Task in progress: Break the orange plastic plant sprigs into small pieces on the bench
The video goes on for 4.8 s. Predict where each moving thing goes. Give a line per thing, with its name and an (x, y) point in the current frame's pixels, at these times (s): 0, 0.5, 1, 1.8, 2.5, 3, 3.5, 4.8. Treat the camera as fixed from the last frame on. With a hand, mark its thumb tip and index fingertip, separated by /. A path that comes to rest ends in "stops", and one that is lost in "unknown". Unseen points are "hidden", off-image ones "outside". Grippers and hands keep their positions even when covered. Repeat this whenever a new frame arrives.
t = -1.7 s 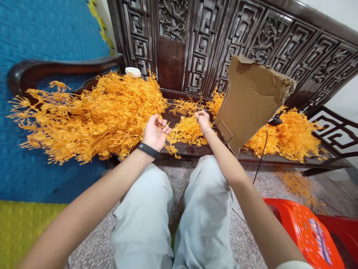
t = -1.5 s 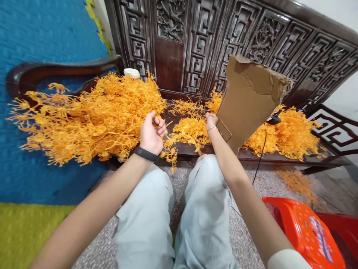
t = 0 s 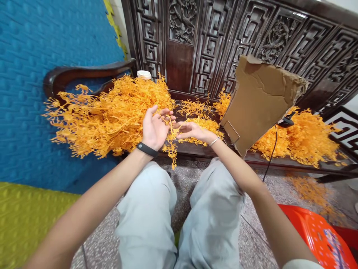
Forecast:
orange plastic plant sprig: (171, 138) (176, 134) (176, 124) (182, 115) (186, 126) (181, 143) (176, 145) (177, 141)
left hand: (156, 105)/(165, 110) (150, 106)/(155, 113) (163, 113)/(161, 120) (170, 112)/(170, 120) (178, 117)/(177, 125) (173, 117)/(170, 124) (166, 114)/(162, 122) (163, 113)/(159, 122)
right hand: (177, 140)/(173, 132) (178, 128)/(180, 127) (190, 116)/(193, 117) (190, 112)/(191, 110) (202, 108)/(200, 108) (214, 121)/(215, 121) (216, 124)/(215, 124) (193, 134)/(193, 131)

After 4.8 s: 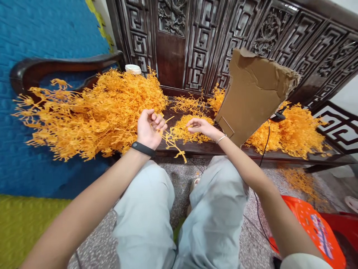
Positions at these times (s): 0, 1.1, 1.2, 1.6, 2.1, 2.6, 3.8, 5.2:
orange plastic plant sprig: (171, 139) (183, 127) (178, 150) (169, 141) (165, 142) (167, 140) (172, 143) (170, 138)
left hand: (154, 110)/(150, 119) (167, 113)/(163, 123) (167, 114)/(163, 124) (159, 111)/(156, 122) (155, 111)/(151, 122) (155, 109)/(150, 122) (153, 107)/(148, 121) (150, 110)/(146, 122)
right hand: (187, 132)/(187, 128) (208, 109)/(209, 109) (216, 112)/(216, 111) (213, 122)/(212, 121) (211, 124)/(209, 121) (183, 129)/(182, 129) (168, 134)/(168, 129) (209, 108)/(211, 110)

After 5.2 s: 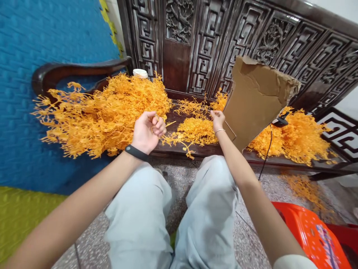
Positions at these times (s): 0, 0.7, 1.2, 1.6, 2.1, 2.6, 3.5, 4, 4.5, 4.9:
orange plastic plant sprig: (174, 139) (171, 141) (170, 139) (169, 140) (168, 140) (167, 137) (179, 152) (175, 141) stops
left hand: (155, 113)/(151, 124) (149, 111)/(145, 124) (146, 108)/(142, 123) (145, 106)/(142, 122) (142, 107)/(140, 123) (150, 114)/(143, 125) (172, 116)/(166, 127) (163, 113)/(159, 123) (155, 110)/(151, 122) (153, 108)/(150, 122)
right hand: (211, 112)/(213, 114) (208, 122)/(208, 122) (193, 128)/(190, 125) (177, 150)/(167, 146) (174, 149)/(173, 147) (187, 123)/(189, 122) (212, 112)/(210, 111) (210, 124)/(211, 122) (202, 122)/(201, 120) (178, 147)/(168, 136)

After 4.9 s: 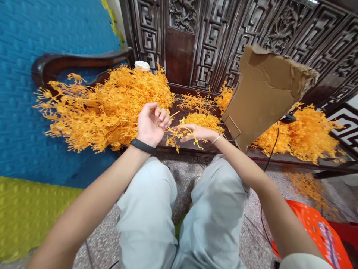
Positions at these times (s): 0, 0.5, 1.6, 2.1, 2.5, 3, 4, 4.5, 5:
orange plastic plant sprig: (178, 134) (174, 133) (161, 125) (162, 121) (170, 120) (171, 147) (174, 131) (169, 129) (167, 124)
left hand: (157, 101)/(153, 117) (154, 101)/(150, 116) (134, 104)/(131, 116) (129, 105)/(126, 116) (145, 106)/(142, 116) (155, 107)/(154, 117) (152, 105)/(150, 116) (146, 104)/(146, 115) (141, 105)/(142, 112)
right hand: (182, 143)/(171, 131) (171, 150)/(163, 139) (177, 133)/(178, 133) (189, 116)/(190, 117) (197, 106)/(198, 109) (225, 104)/(225, 105) (198, 123)/(197, 121) (165, 165)/(170, 150) (167, 148)/(171, 148)

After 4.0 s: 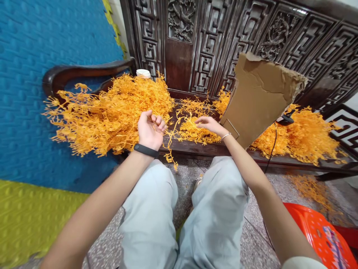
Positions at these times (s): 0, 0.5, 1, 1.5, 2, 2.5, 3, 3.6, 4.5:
orange plastic plant sprig: (172, 134) (168, 133) (166, 128) (166, 125) (183, 123) (181, 127) (173, 136) (175, 135) (169, 132)
left hand: (151, 111)/(150, 121) (146, 109)/(145, 120) (141, 111)/(142, 118) (140, 111)/(138, 119) (167, 115)/(164, 121) (169, 117)/(167, 123) (154, 113)/(152, 120) (153, 113)/(152, 120) (148, 111)/(146, 121)
right hand: (197, 127)/(195, 125) (164, 167)/(169, 153) (166, 151)/(170, 151) (193, 114)/(196, 120) (205, 107)/(206, 110) (215, 110)/(213, 109) unknown

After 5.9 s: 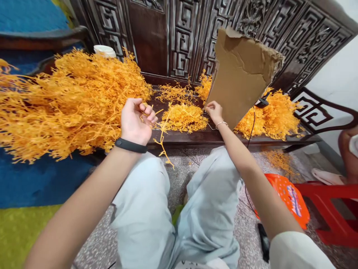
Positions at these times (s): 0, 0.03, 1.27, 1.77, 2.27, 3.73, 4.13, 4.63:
orange plastic plant sprig: (162, 134) (162, 134) (141, 127) (149, 125) (147, 125) (100, 132) (106, 132) (122, 127)
left hand: (142, 99)/(138, 108) (141, 99)/(137, 108) (115, 102)/(112, 111) (126, 102)/(124, 110) (126, 101)/(122, 109) (65, 105)/(57, 116) (74, 106)/(67, 116) (91, 103)/(84, 113)

